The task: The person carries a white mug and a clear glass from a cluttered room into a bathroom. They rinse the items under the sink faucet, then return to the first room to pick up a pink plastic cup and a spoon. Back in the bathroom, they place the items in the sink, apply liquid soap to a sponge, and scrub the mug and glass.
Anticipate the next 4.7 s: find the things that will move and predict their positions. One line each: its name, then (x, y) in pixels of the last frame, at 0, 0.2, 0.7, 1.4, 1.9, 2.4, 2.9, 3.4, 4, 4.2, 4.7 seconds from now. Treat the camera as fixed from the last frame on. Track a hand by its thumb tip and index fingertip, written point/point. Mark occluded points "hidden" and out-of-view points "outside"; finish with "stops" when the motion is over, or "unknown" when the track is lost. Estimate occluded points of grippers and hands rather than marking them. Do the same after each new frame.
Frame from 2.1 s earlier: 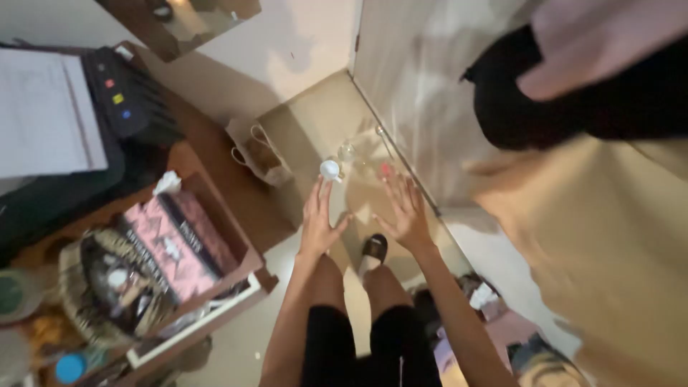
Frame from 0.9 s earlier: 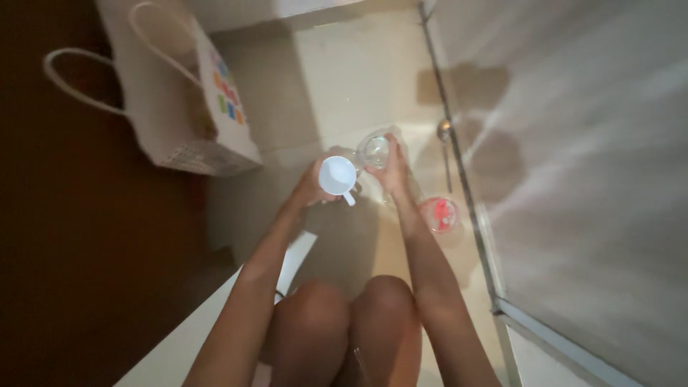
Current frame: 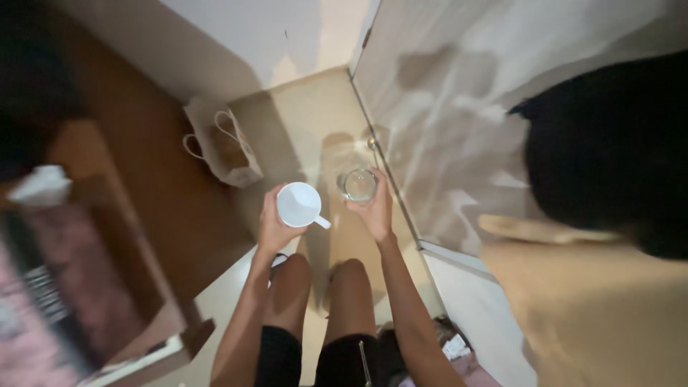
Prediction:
white mug: (299, 204) (293, 248) hidden hidden hidden hidden hidden hidden hidden hidden hidden
rounded clear glass: (358, 185) (387, 216) outside hidden hidden hidden hidden outside outside outside outside
left hand: (310, 228)/(284, 186) (312, 262)/(276, 207) outside/(317, 301) outside outside outside outside outside outside outside outside
right hand: (344, 203)/(372, 168) (360, 227)/(404, 185) outside/(578, 318) outside outside outside outside outside outside outside outside

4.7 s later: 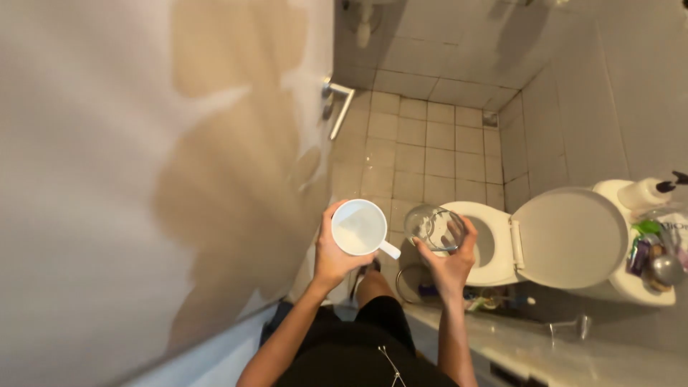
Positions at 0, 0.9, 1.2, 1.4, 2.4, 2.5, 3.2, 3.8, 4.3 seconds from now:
white mug: (359, 227) outside outside outside outside outside outside outside outside
rounded clear glass: (434, 229) (478, 7) outside outside outside outside outside outside outside
left hand: (377, 255)/(342, 199) outside outside outside outside outside outside outside outside
right hand: (412, 240)/(462, 217) outside outside outside outside outside outside outside outside

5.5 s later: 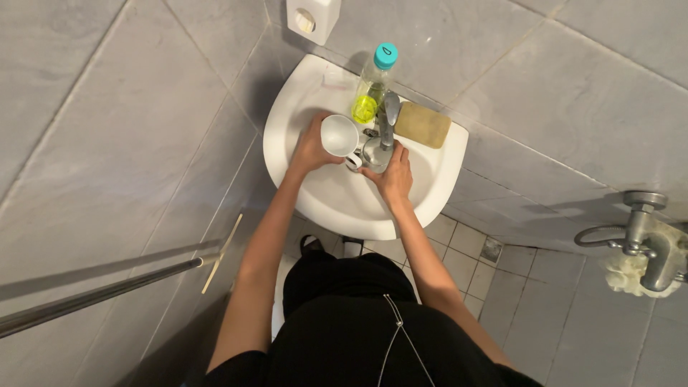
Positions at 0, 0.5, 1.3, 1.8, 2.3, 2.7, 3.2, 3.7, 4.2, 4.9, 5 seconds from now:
left hand: (345, 160)/(330, 114) (344, 167)/(335, 119) (346, 173)/(328, 117) (293, 221)/(252, 178) (321, 364)/(261, 373) outside outside outside outside outside outside
right hand: (359, 173)/(394, 140) (357, 178)/(390, 141) (368, 185)/(406, 149) (309, 207)/(316, 163) (273, 337)/(228, 324) outside outside outside outside outside outside

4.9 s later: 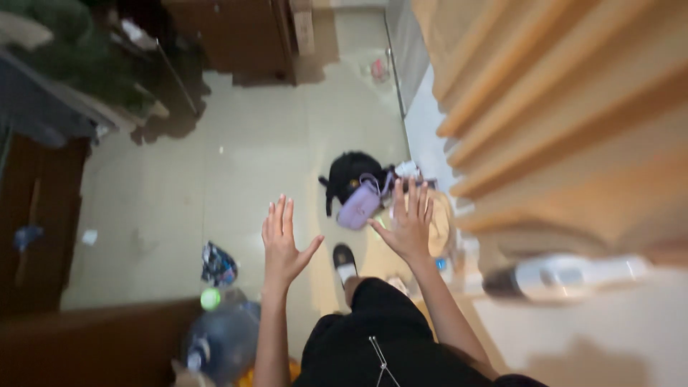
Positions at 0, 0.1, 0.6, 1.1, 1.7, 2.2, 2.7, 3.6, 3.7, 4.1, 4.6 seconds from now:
short clear glass: hidden (367, 69) (367, 69) (367, 69) (367, 69) (367, 69) (367, 69) (367, 69) (365, 65) (350, 53) (340, 54)
left hand: (323, 238)/(291, 201) (317, 202)/(286, 164) (281, 75)/(261, 38) outside outside outside (355, 53)/(360, 36) (361, 73)/(370, 59) (359, 70)/(367, 57) (347, 59)/(351, 43) (338, 61)/(342, 43)
right hand: (367, 223)/(397, 182) (360, 188)/(387, 147) (327, 60)/(353, 26) outside outside (355, 7)/outside (367, 65)/(383, 52) (371, 68)/(388, 60) (371, 67)/(388, 59) (391, 67)/(394, 68) (388, 68)/(391, 70)

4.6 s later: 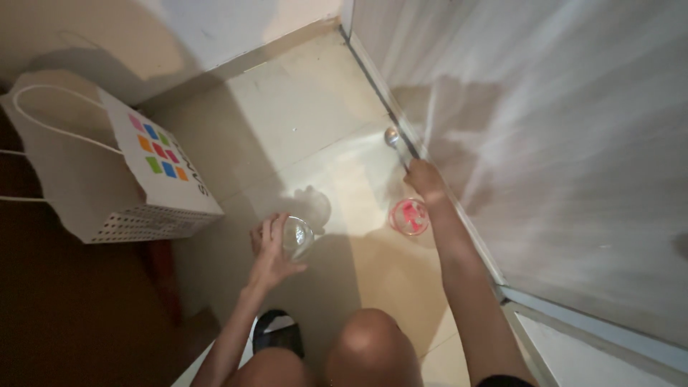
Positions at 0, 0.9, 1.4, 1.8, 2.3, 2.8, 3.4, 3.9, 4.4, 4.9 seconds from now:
short clear glass: (296, 236) (306, 236) (339, 222) (330, 212) (290, 235) hidden hidden hidden hidden hidden
clear cup with pink lid: (410, 217) (410, 217) (405, 209) (402, 215) (436, 247) hidden hidden hidden hidden hidden
long metal spoon: (397, 147) (426, 146) (432, 204) (431, 202) (548, 257) hidden hidden hidden hidden hidden
left hand: (302, 271)/(287, 213) (312, 271)/(305, 210) (336, 255)/(341, 199) (332, 244)/(329, 187) (327, 299)/(251, 180) unknown
right hand: (407, 176)/(412, 175) (424, 190)/(429, 186) (383, 230)/(422, 208) (376, 225)/(416, 205) (386, 306)/(457, 248) unknown

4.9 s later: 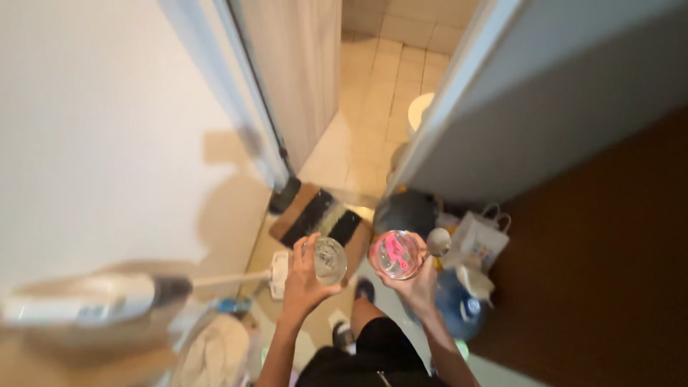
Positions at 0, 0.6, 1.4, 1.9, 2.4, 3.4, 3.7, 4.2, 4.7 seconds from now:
short clear glass: (327, 261) (316, 73) outside outside outside outside outside outside outside
clear cup with pink lid: (396, 255) (374, 104) outside outside outside outside outside outside outside
long metal spoon: (436, 244) (400, 89) outside outside outside outside outside outside outside
left hand: (343, 295)/(318, 233) (326, 106)/(309, 66) outside outside outside outside outside outside outside
right hand: (373, 273)/(412, 246) (362, 114)/(390, 103) outside outside outside outside outside outside outside

